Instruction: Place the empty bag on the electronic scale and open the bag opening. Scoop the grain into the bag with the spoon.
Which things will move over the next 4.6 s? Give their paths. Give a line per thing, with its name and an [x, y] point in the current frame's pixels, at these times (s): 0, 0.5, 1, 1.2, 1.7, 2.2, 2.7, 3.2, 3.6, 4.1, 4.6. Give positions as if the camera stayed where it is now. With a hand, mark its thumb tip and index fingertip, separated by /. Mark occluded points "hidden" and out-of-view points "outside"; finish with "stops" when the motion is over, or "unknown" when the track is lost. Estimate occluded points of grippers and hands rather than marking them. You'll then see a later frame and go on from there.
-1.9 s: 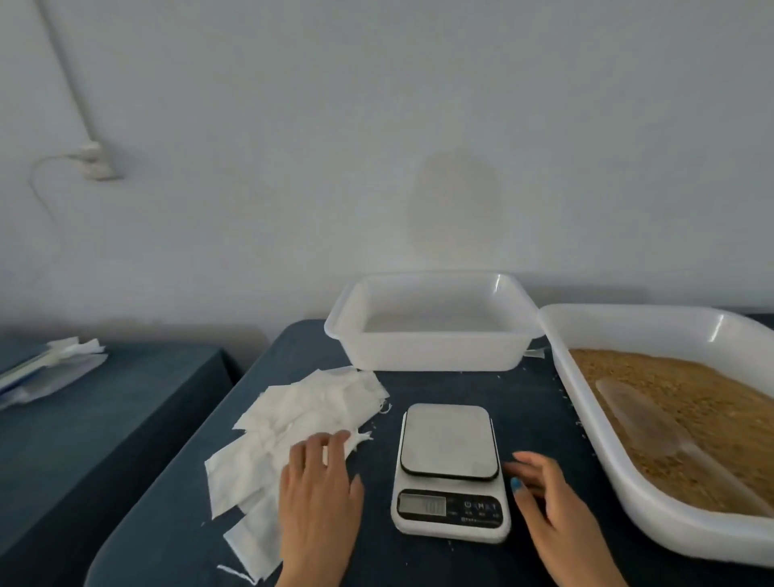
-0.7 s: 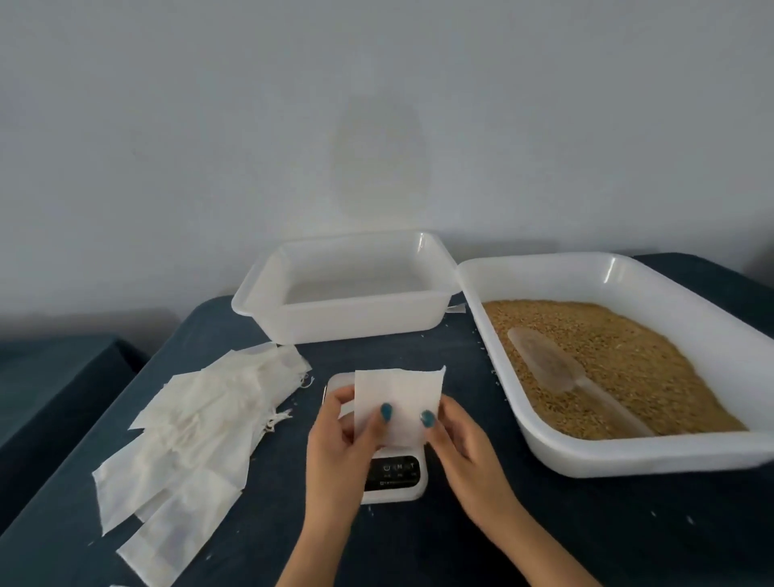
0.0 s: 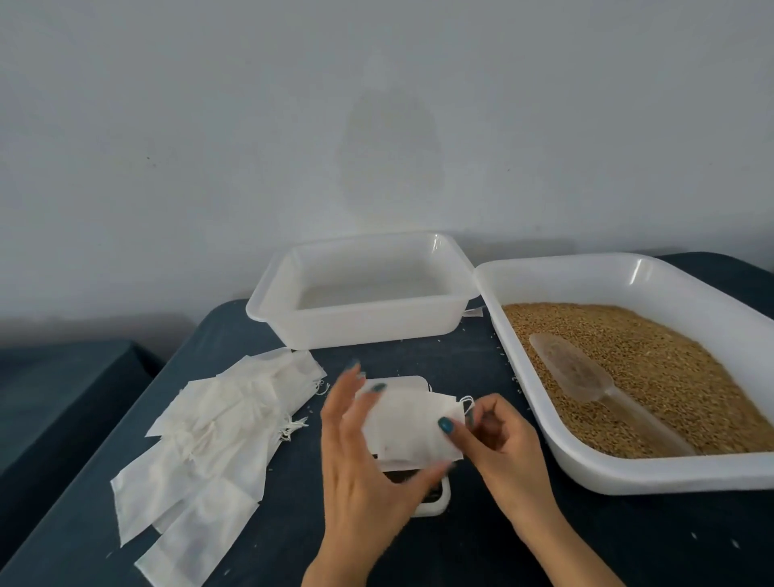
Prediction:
white drawstring bag: [411, 427] [430, 456] [421, 454] [421, 457] [406, 427] [408, 428] [420, 432] [429, 427] [427, 425] [423, 425] [429, 420]
clear plastic scoop: [599, 385] [599, 385] [599, 385] [599, 385] [599, 385] [599, 385] [599, 385] [599, 385] [592, 380] [579, 332] [567, 350]
left hand: [451, 453]/[386, 379] [446, 463]/[429, 406] [442, 464]/[419, 408] [437, 454]/[418, 402] [433, 434]/[406, 389] [440, 438]/[424, 394] [445, 438]/[428, 423] [439, 432]/[417, 412] [434, 439]/[416, 412] [430, 442]/[413, 416] [431, 438]/[412, 407]
right hand: [441, 427]/[466, 430] [438, 434]/[450, 427] [437, 444]/[431, 437] [421, 452]/[431, 429] [419, 439]/[430, 436] [421, 445]/[424, 438] [430, 441]/[429, 427] [595, 360]/[619, 362] [593, 391]/[619, 391] [601, 341]/[604, 319] [569, 350]/[588, 366]

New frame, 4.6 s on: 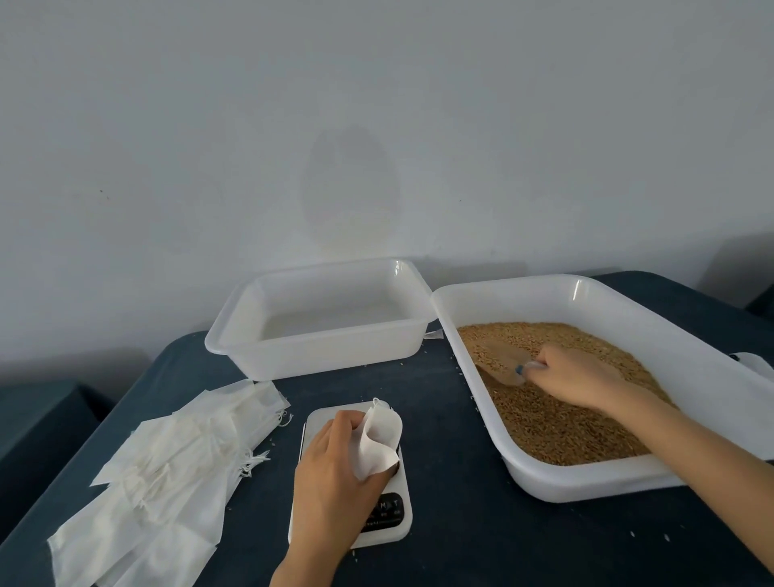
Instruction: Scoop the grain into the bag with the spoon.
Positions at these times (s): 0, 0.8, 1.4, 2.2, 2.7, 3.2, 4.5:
white drawstring bag: [376, 442] [368, 422] [371, 441] [381, 447] [375, 446] [373, 434] [352, 433]
clear plastic scoop: [518, 367] [518, 331] [441, 385] [422, 381] [427, 381] [490, 338] [543, 398]
left hand: [392, 461]/[373, 431] [393, 425]/[376, 406] [395, 449]/[376, 411] [405, 453]/[384, 412] [403, 447]/[387, 413] [374, 405]/[391, 404] [330, 397]/[337, 385]
right hand: [520, 367]/[538, 381] [534, 337]/[536, 329] [472, 384]/[443, 353] [458, 372]/[417, 338] [464, 378]/[426, 338] [507, 353]/[502, 354] [388, 406]/[382, 406]

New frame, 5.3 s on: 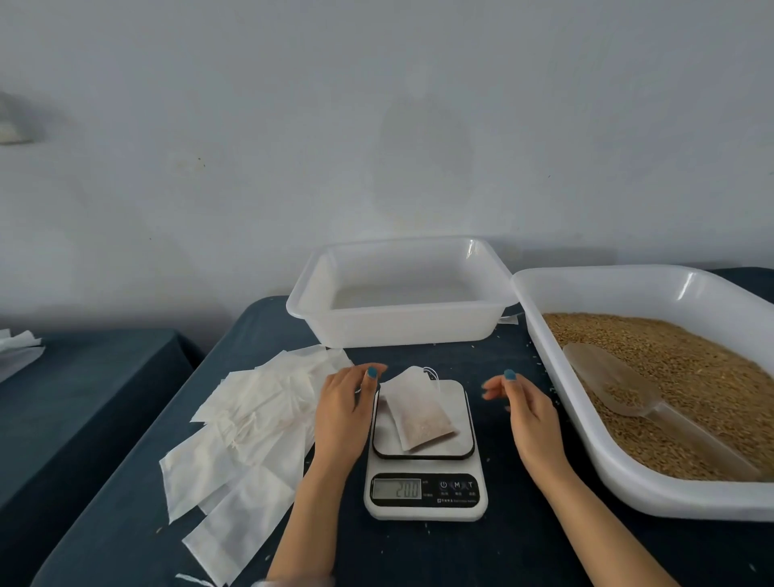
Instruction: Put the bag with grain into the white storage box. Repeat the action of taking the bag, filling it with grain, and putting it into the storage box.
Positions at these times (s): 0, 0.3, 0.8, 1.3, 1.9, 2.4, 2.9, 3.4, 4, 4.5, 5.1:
white drawstring bag: [416, 410] [422, 415] [416, 423] [387, 262] hidden hidden hidden hidden hidden hidden hidden
white drawstring bag: hidden hidden hidden hidden hidden hidden [255, 390] [251, 396] [271, 352] [435, 380] [433, 397]
left hand: [369, 371]/[385, 366] [413, 378]/[408, 373] [412, 390]/[402, 384] [366, 256]/[381, 249] [314, 335]/[310, 339] [277, 404]/[263, 408] [250, 394]/[233, 397] [237, 385]/[238, 395] [256, 358]/[268, 352] [430, 383]/[436, 377] [409, 371]/[384, 358]
right hand: [509, 374]/[484, 390] [508, 376]/[484, 392] [499, 378]/[480, 393] [498, 379]/[479, 394] [491, 383]/[479, 395] [492, 386]/[479, 395] [491, 388]/[479, 395] [491, 388]/[479, 395] [489, 383]/[478, 390] [450, 384]/[445, 386] [455, 383]/[471, 369]

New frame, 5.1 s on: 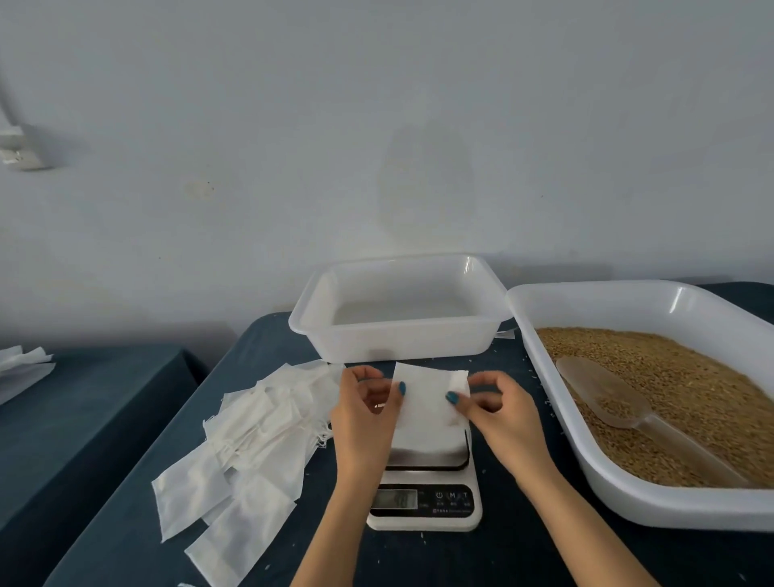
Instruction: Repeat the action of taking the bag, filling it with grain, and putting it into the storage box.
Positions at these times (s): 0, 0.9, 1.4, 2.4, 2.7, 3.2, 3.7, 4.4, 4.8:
clear plastic scoop: [634, 413] [634, 413] [634, 413] [610, 399] [595, 363] [593, 381] [602, 345] [503, 369] [496, 374]
left hand: [405, 384]/[381, 371] [423, 413]/[419, 382] [439, 416]/[429, 389] [433, 415]/[425, 390] [431, 417]/[423, 392] [432, 421]/[424, 391] [431, 411]/[423, 396] [441, 413]/[431, 396] [447, 427]/[441, 401]
right hand: [450, 395]/[466, 382] [426, 399]/[436, 397] [421, 408]/[424, 393] [643, 411]/[633, 397] [606, 378]/[627, 341] [587, 379]/[577, 348] [597, 354]/[605, 362] [529, 366]/[504, 339] [509, 360]/[481, 331]

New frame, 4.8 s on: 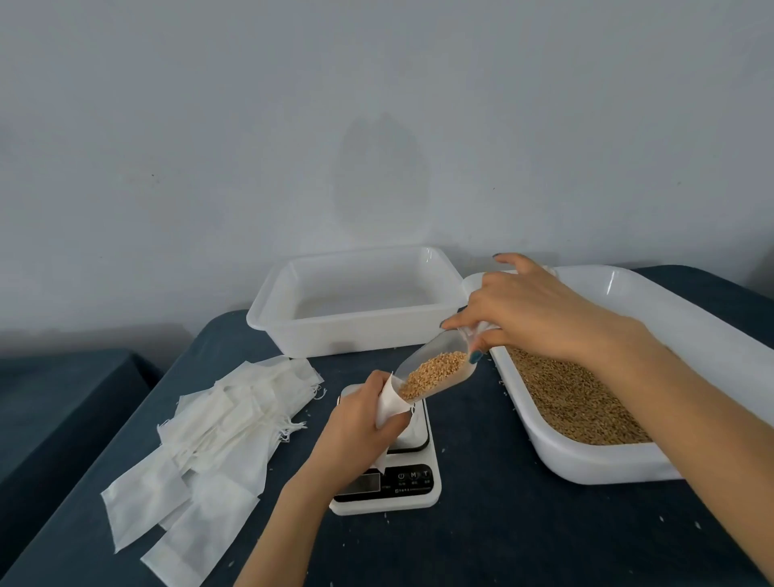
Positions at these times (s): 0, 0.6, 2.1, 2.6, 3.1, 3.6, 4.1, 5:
white drawstring bag: [392, 405] [393, 407] [381, 396] [387, 399] [397, 395] [368, 304] [369, 306] [370, 310]
clear plastic scoop: [449, 356] [449, 344] [567, 377] stops
left hand: [407, 410]/[400, 387] [407, 405]/[407, 390] [364, 343]/[380, 380] [302, 359]/[346, 370] [398, 367]/[393, 350] [361, 283]/[357, 278] [364, 305]/[365, 309] [224, 409]/[210, 434]
right hand: [461, 342]/[435, 316] [462, 334]/[435, 304] [425, 377]/[417, 367] [457, 377]/[450, 394] [454, 378]/[450, 399] [452, 378]/[447, 400] stops

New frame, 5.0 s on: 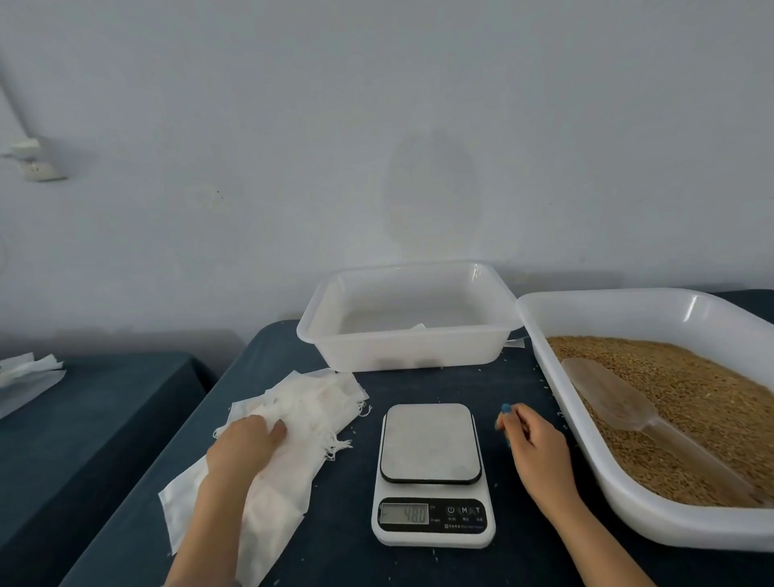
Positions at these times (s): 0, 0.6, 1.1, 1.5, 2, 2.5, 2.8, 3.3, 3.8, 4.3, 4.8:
white drawstring bag: [252, 414] [253, 415] [249, 395] [320, 401] [417, 405] [444, 430] [431, 422] [425, 420] stops
left hand: [272, 419]/[259, 443] [252, 408]/[257, 420] [234, 398]/[238, 386] [311, 393]/[316, 391] [403, 397]/[406, 392] [459, 458]/[445, 386] [429, 446]/[418, 407] [429, 435]/[414, 401] [428, 440]/[413, 404] [445, 438]/[427, 404] [434, 435]/[409, 420]
right hand: [503, 410]/[496, 431] [503, 410]/[496, 431] [495, 415]/[489, 433] [477, 418]/[472, 429] [442, 408]/[438, 397] [433, 415]/[466, 424] [439, 429]/[448, 418] [429, 428]/[435, 411] [426, 439]/[436, 430] [440, 421]/[442, 408] [515, 357]/[504, 349]

